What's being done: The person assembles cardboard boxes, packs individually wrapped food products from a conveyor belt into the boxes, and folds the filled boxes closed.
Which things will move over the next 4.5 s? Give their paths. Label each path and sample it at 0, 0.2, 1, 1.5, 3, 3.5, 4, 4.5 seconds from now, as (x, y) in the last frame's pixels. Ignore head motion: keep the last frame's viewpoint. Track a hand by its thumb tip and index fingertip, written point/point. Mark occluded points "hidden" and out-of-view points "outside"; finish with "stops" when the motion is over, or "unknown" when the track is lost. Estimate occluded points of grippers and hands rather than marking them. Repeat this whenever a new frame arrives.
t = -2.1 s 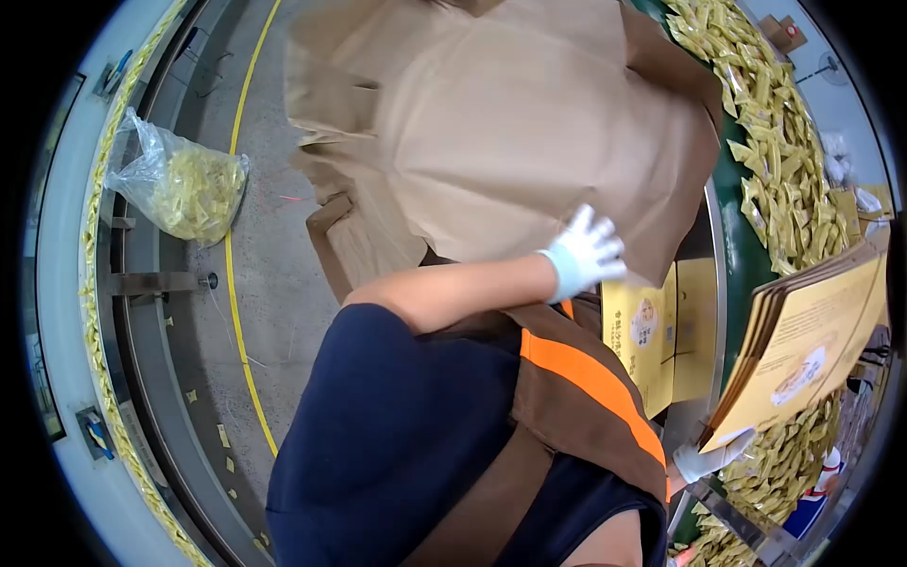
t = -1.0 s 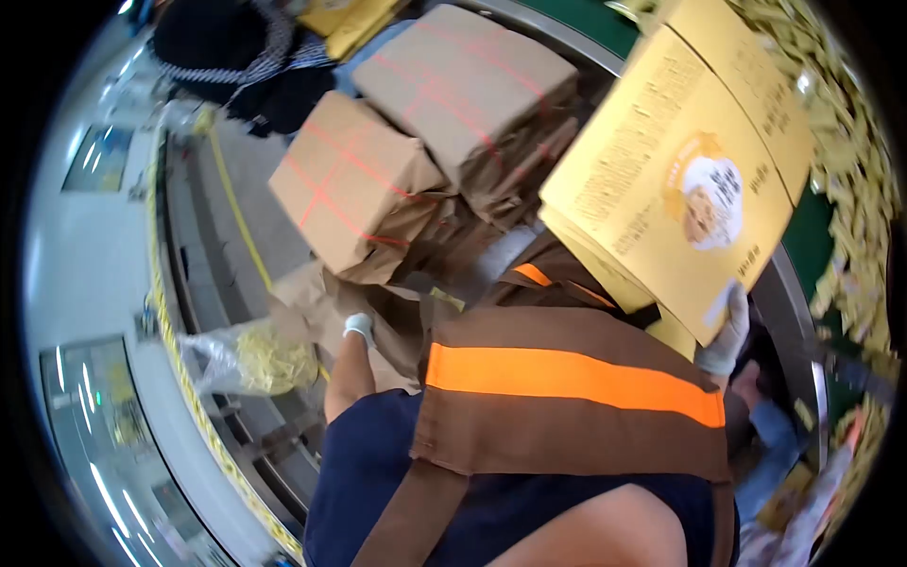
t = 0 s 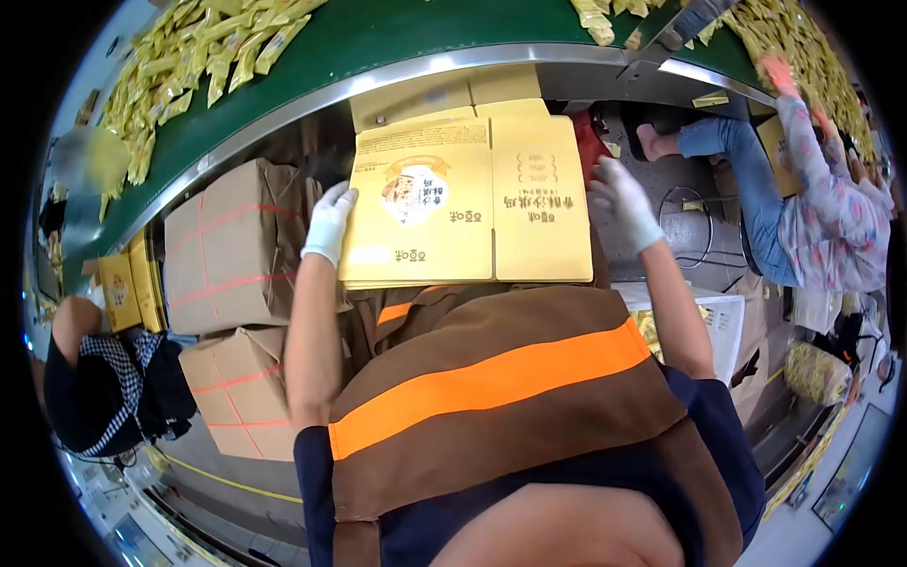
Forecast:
stack of flat yellow cartons: (468, 201) (469, 182) (444, 180) (355, 178) stops
yellow cardboard box: hidden hidden hidden (407, 154) (398, 191) (442, 120) (415, 146) (421, 155)
left hand: (351, 187)/(351, 179) (367, 188)/(354, 170) (353, 198)/(345, 174) (305, 201)/(300, 179) (317, 104)/(333, 94) (331, 155)/(322, 127) (381, 150)/(376, 96) (372, 144)/(339, 109)
right hand: (608, 159)/(595, 158) (560, 164)/(561, 142) (558, 154)/(568, 108) (534, 74)/(521, 25) (532, 158)/(513, 161) (455, 191)/(448, 168) (461, 160)/(452, 111) (465, 170)/(462, 103)

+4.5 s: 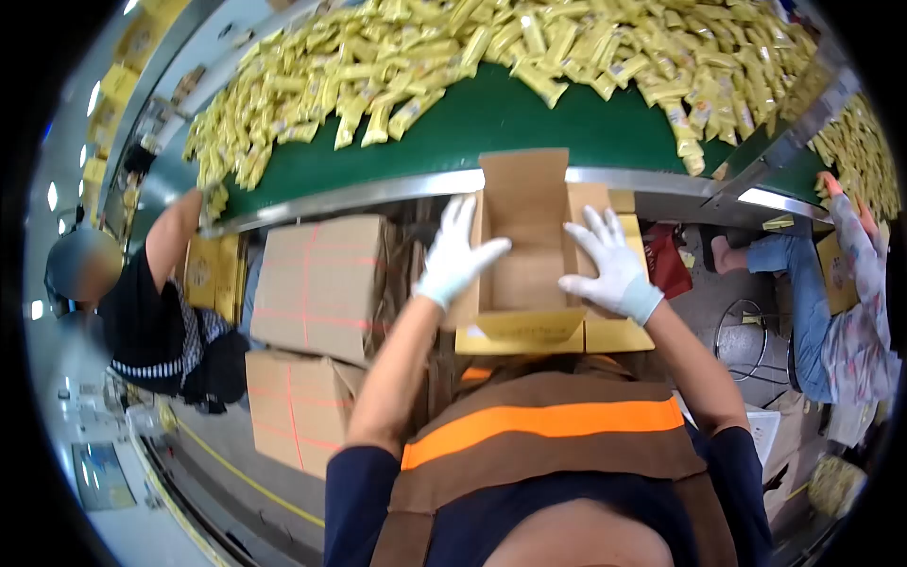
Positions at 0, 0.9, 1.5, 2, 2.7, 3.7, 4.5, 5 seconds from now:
yellow cardboard box: (527, 255) (557, 259) stops
left hand: (492, 241)/(467, 200) (358, 126)/(338, 121) (418, 124)/(397, 105) (413, 128)/(405, 112) (415, 137)/(404, 119) (412, 130)/(393, 114) (408, 137)/(398, 120) (409, 138)/(401, 122)
right hand: (565, 285)/(572, 225) outside (508, 73)/(490, 43) (395, 67)/(401, 61) (781, 446)/(790, 452) (586, 16)/outside (674, 142)/(668, 135) (743, 390)/(746, 392)

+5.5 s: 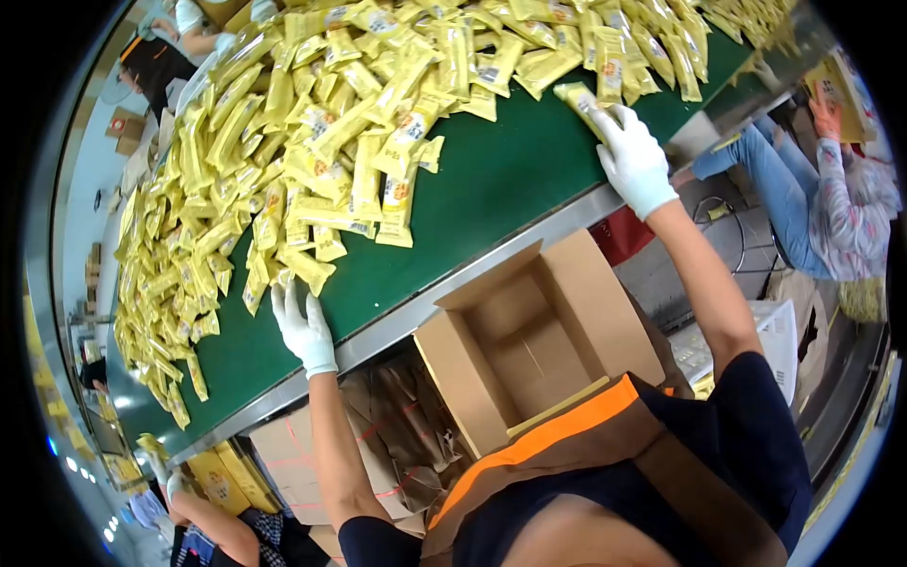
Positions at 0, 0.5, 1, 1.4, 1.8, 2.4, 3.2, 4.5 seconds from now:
yellow snack packet: (587, 111) (487, 125) (487, 125) (487, 125) (487, 125) (487, 125) (487, 125) hidden
small snack piece: hidden (608, 180) (571, 142) hidden hidden hidden hidden hidden
yellow snack packet: hidden hidden hidden hidden hidden (463, 158) (417, 194) (456, 229)
left hand: (309, 297)/(289, 281) (308, 296)/(288, 281) (310, 298)/(291, 281) (309, 297)/(290, 281) (309, 296)/(288, 279) (464, 209)/(448, 149) (397, 201)/(425, 172) (389, 248)/(371, 196)
right hand: (604, 145)/(590, 108) (516, 95)/(516, 75) (580, 127)/(563, 124) (393, 119)/(418, 104) (558, 157)/(560, 139) (499, 178)/(493, 124) (737, 347)/(740, 349) (424, 140)/(409, 110)

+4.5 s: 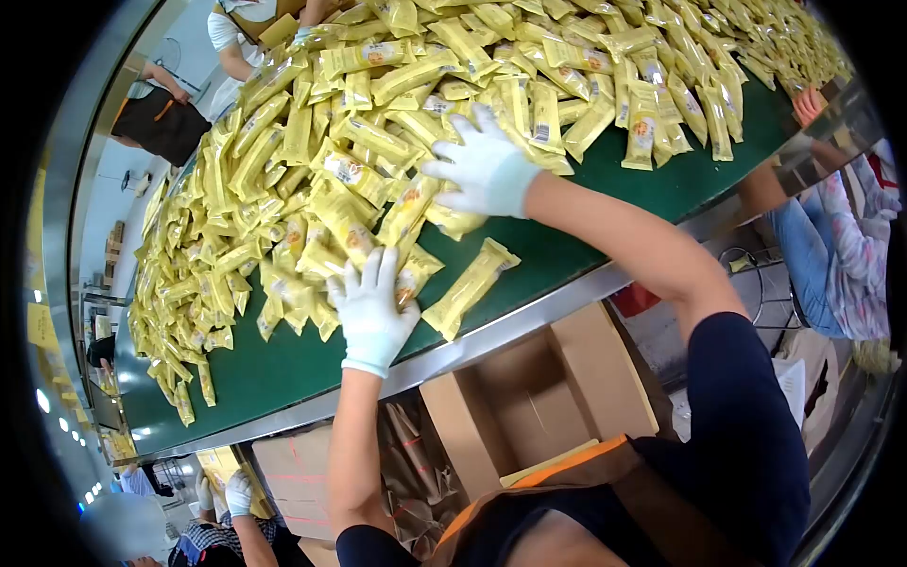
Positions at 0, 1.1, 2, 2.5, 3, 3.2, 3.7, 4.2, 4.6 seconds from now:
bunch of yellow snack packets: hidden hidden hidden (435, 274) (435, 274) (434, 295) (582, 167) (586, 250) (436, 297)
bunch of yellow snack packets: hidden hidden hidden hidden (385, 332) (388, 324) (315, 306) (359, 301) (366, 320)
left hand: (403, 301)/(389, 249) (415, 255)/(412, 220) (474, 302)/(463, 224) (384, 299)/(353, 286) (365, 332)/(341, 309) (388, 355)/(373, 330) (331, 327)/(311, 299) (363, 317)/(342, 279) (364, 312)/(365, 302)
right hand: (445, 197)/(432, 163) (441, 285)/(421, 246) (748, 443)/(755, 423) (426, 194)/(413, 178) (441, 166)/(421, 165) (457, 282)/(444, 263) (586, 177)/(588, 176) (599, 265)/(593, 211) (461, 312)/(449, 257)

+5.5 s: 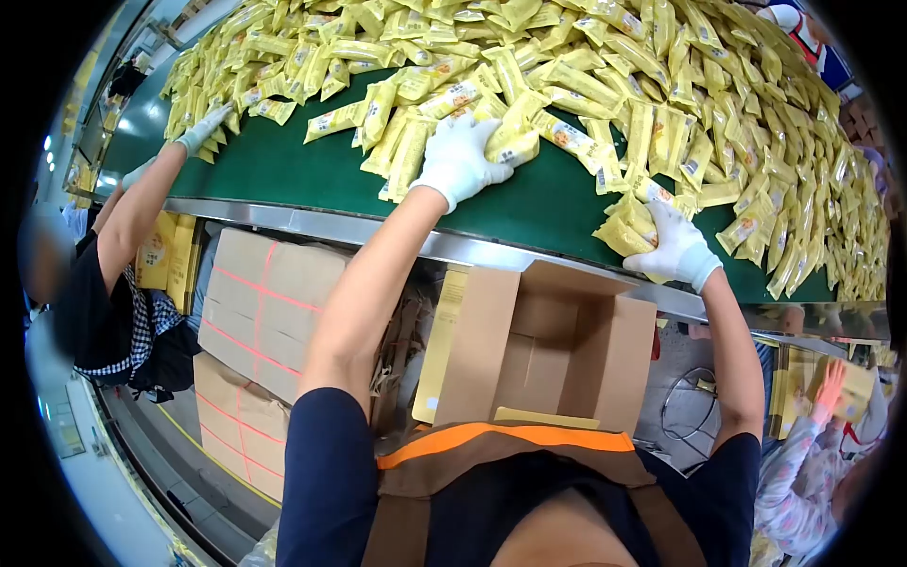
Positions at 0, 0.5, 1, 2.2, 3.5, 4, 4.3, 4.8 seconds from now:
bunch of yellow snack packets: (632, 230) (553, 178) (641, 251) (655, 225) (523, 383) stops
bunch of yellow snack packets: (507, 139) (481, 185) (424, 163) (474, 177) (546, 334) (536, 319) stops
bunch of yellow snack packets: hidden hidden hidden hidden hidden (614, 228) (621, 246) (657, 211)
bunch of yellow snack packets: hidden hidden hidden hidden hidden (483, 137) (458, 158) (526, 216)
left hand: (510, 165)/(489, 122) (477, 216)/(458, 144) (441, 195)/(399, 134) (479, 215)/(457, 136) (559, 344)/(589, 316) (483, 162)/(481, 115) (452, 170)/(440, 125) (512, 235)/(520, 189)
right hand: (630, 261)/(647, 203) (554, 208)/(567, 152) (639, 290)/(656, 229) (636, 266)/(622, 180) (627, 236)/(614, 214) (563, 164)/(561, 116) (617, 269)/(635, 225) (666, 215)/(677, 202)

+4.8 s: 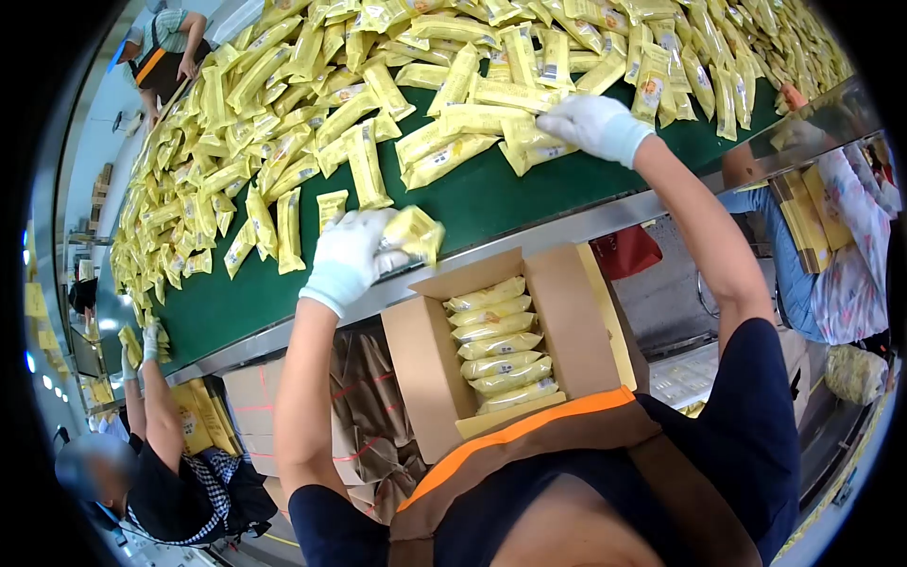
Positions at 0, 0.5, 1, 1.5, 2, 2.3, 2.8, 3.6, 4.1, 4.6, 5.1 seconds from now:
bunch of yellow snack packets: (536, 142) (555, 167) (501, 126) (595, 175) (489, 200) (581, 174) (558, 150) (494, 357) (502, 406) (506, 377) (506, 377)
bunch of yellow snack packets: (411, 235) (394, 234) (413, 248) (365, 167) (401, 223) (408, 231) (357, 247) (341, 256) (521, 327) (489, 313) (489, 313)
bunch of yellow snack packets: hidden hidden hidden hidden hidden (455, 173) (455, 173) (455, 173) (455, 173) (441, 167) (413, 136)
left hand: (407, 260)/(392, 215) (398, 262)/(380, 229) (411, 276)/(406, 217) (375, 144)/(368, 135) (412, 258)/(386, 195) (416, 266)/(375, 201) (380, 288)/(331, 226) (370, 281)/(304, 214) (511, 361)/(526, 284) (325, 238)/(303, 206) (331, 166)/(301, 129)
right hand: (544, 141)/(553, 117) (561, 188)/(564, 148) (502, 146)/(509, 97) (597, 208)/(598, 146) (515, 228)/(489, 156) (588, 213)/(578, 149) (565, 195)/(561, 126) (502, 389)/(472, 363) (521, 433)/(482, 404) (437, 182)/(425, 145) (423, 159)/(427, 127)

